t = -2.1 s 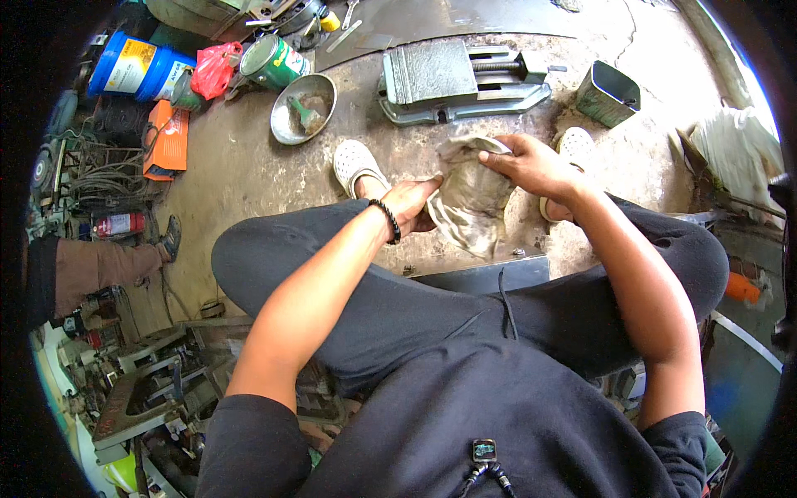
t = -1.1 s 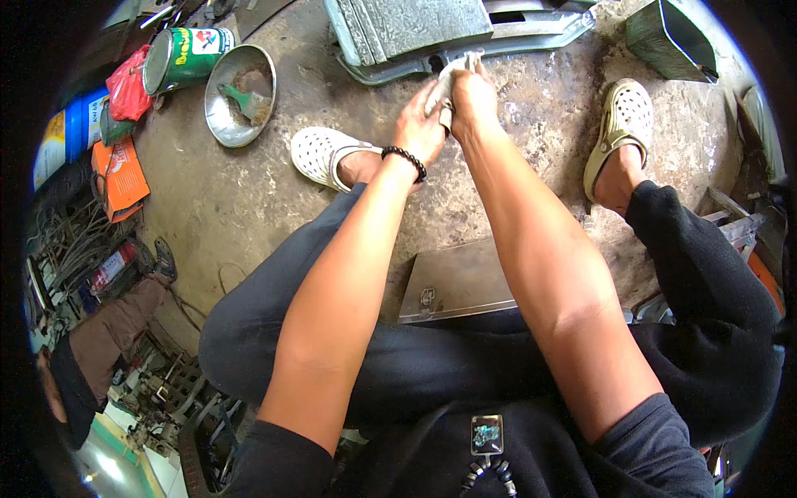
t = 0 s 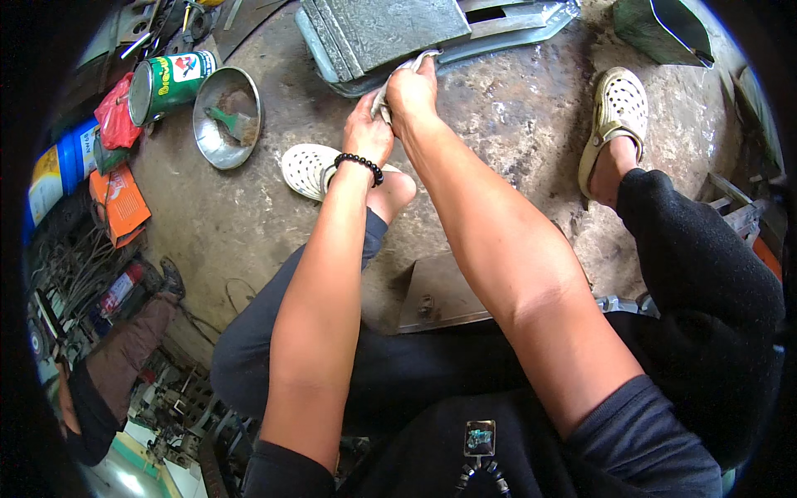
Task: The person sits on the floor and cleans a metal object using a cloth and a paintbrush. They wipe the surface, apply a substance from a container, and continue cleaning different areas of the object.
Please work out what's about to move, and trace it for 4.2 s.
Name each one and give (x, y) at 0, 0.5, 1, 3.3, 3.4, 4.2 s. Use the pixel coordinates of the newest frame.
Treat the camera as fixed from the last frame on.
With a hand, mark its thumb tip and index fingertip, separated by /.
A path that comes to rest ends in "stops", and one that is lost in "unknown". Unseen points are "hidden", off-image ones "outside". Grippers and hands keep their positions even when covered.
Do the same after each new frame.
stained white cloth: (391, 90) (376, 114) (362, 113) (346, 103) (356, 94) (377, 89)
left hand: (380, 114)/(382, 91) (367, 142)/(370, 124) (362, 136)/(360, 126) (275, 188)/(268, 141) (275, 190)/(269, 143) (301, 194)/(295, 144)
right hand: (397, 72)/(413, 52) (384, 109)/(393, 84) (367, 102)/(371, 80) (389, 71)/(398, 57) (403, 60)/(409, 47) (419, 50)/(415, 43)

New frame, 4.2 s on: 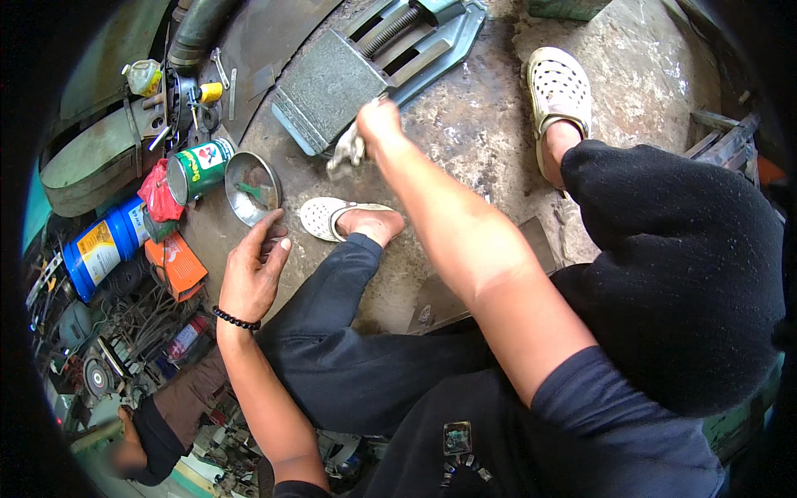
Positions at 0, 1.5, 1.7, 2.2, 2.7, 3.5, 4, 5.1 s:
stained white cloth: (347, 149) (341, 175) (349, 176) (335, 177) (450, 208) (467, 195) (382, 151) (356, 149)
left hand: (287, 244)/(280, 214) (289, 288)/(286, 253) (288, 293)/(286, 258) (286, 290)/(284, 257) (300, 291)/(297, 256) (305, 266)/(295, 243) (371, 169)/(376, 172) (342, 171)/(342, 165)
right hand: (367, 109)/(366, 103) (346, 144)/(349, 131) (346, 145)/(348, 131) (326, 157)/(323, 151) (416, 182)/(419, 169) (430, 156)/(430, 168) (386, 139)/(377, 140) (359, 127)/(354, 133)

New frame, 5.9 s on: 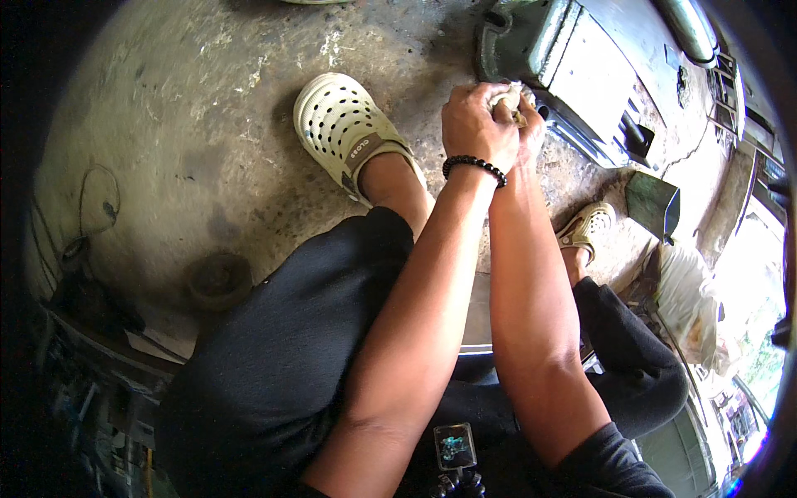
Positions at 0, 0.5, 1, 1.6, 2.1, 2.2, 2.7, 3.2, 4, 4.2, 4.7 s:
stained white cloth: (511, 102) (517, 103) (557, 103) (487, 260) (507, 250) (519, 244) (637, 321) (628, 264) (642, 110) (657, 119) (611, 82)
paintbrush with dark and yellow handle: (670, 240) (670, 240) (670, 240) (670, 240) (670, 240) (670, 240) (670, 240) (670, 240) (670, 216) (677, 222) (679, 232)
left hand: (502, 98)/(498, 91) (504, 96)/(503, 87) (520, 94)/(521, 79) (469, 177)/(454, 163) (569, 267)/(551, 198) (561, 293)/(548, 227) (595, 297)/(604, 238) (586, 274)/(589, 237) (628, 99)/(613, 70) (645, 100)/(635, 67) (577, 57)/(591, 62)
right hand: (519, 91)/(508, 84) (513, 88)/(508, 79) (535, 79)/(530, 66) (512, 209)/(509, 192) (532, 194)/(525, 182) (541, 185)/(534, 176) (685, 251)/(632, 210) (673, 254)/(680, 242) (664, 215)/(669, 208) (674, 224)/(674, 221) (680, 239)/(675, 234)

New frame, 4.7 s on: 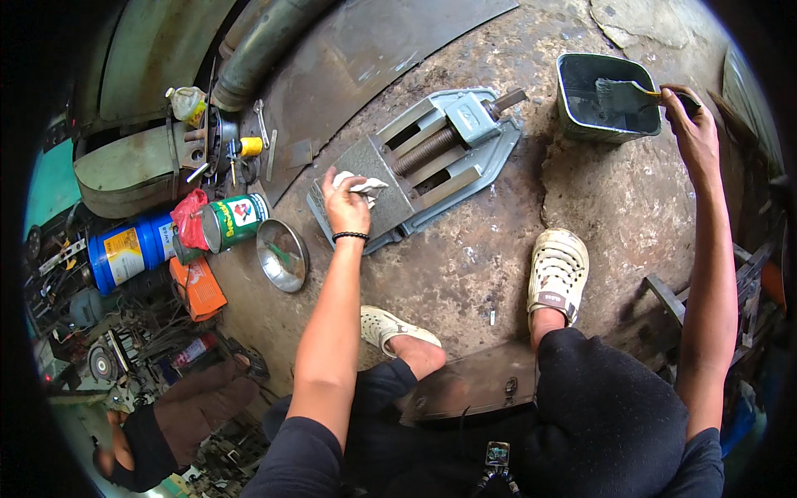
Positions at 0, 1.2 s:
paintbrush with dark and yellow handle: (640, 93) (675, 96)
left hand: (349, 199)/(359, 179) (543, 169)/(490, 59)
right hand: (664, 91)/(659, 91) (699, 88)/(693, 96)

